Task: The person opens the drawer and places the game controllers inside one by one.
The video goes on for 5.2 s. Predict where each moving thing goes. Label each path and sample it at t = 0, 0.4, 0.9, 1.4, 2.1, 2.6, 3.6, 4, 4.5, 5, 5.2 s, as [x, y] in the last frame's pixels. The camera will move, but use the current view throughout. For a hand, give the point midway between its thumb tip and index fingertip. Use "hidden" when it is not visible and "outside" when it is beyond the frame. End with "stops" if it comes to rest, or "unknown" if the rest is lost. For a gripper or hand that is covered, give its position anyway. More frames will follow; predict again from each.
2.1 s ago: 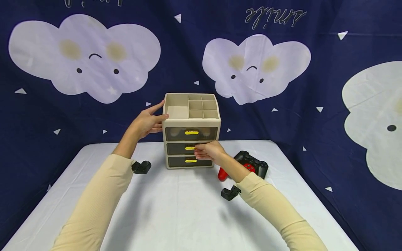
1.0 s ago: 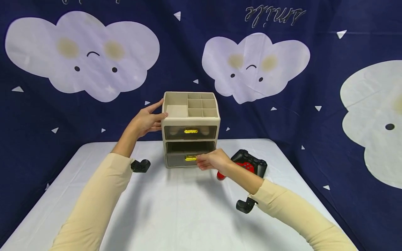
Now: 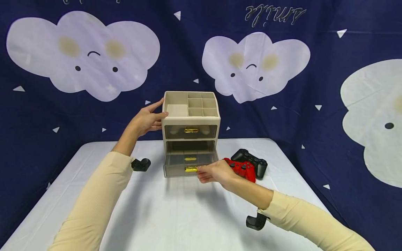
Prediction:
right hand: [197, 172] [197, 174] [199, 175] [209, 166] [230, 152] [239, 153] [243, 163] [243, 165] [241, 167] stops

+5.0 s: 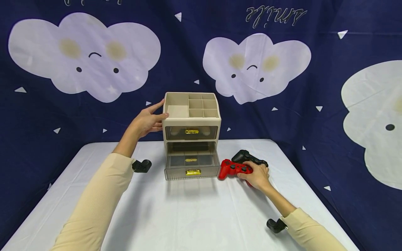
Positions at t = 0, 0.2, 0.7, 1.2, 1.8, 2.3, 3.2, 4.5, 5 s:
red game controller: [237, 169] [237, 169] [237, 170] [237, 170] [241, 163] [243, 152] [225, 142] [193, 144] [189, 149]
right hand: [242, 169] [241, 169] [241, 170] [242, 170] [246, 163] [249, 151] [234, 143] [201, 145] [197, 150]

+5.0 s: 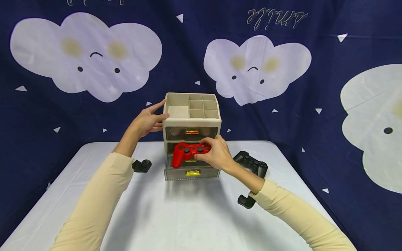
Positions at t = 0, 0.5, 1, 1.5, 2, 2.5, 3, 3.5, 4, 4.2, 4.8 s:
red game controller: [192, 151] [191, 155] [191, 157] [192, 159] [193, 160] [193, 161] [194, 161] [194, 162] [196, 157] stops
right hand: [197, 151] [195, 154] [195, 156] [195, 156] [195, 159] [195, 159] [195, 158] [200, 155] [210, 158] stops

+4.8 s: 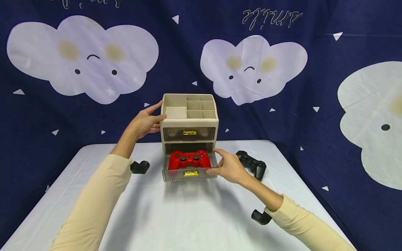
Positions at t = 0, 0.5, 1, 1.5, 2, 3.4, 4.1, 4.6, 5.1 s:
translucent gray drawer with gold handle: [190, 170] [190, 169] [189, 164] [190, 160] [190, 157] [190, 150] stops
right hand: [210, 161] [210, 160] [208, 156] [211, 151] [210, 147] stops

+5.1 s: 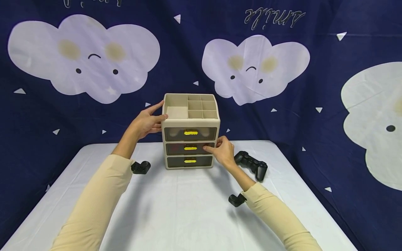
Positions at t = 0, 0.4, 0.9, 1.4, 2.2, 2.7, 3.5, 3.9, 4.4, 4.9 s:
translucent gray drawer with gold handle: [190, 162] [190, 162] [190, 162] [190, 162] [190, 162] [190, 162] [190, 171] [190, 175] [190, 180] [190, 179]
right hand: [210, 145] [214, 146] [209, 154] [202, 159] [195, 160] [194, 162] [196, 174] [196, 179] [196, 185] [196, 186]

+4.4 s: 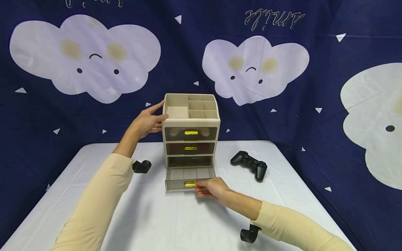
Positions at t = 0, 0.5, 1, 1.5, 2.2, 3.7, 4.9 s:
right hand: [196, 185] [196, 186] [198, 187] [212, 166] [233, 152] [260, 160] [254, 163]

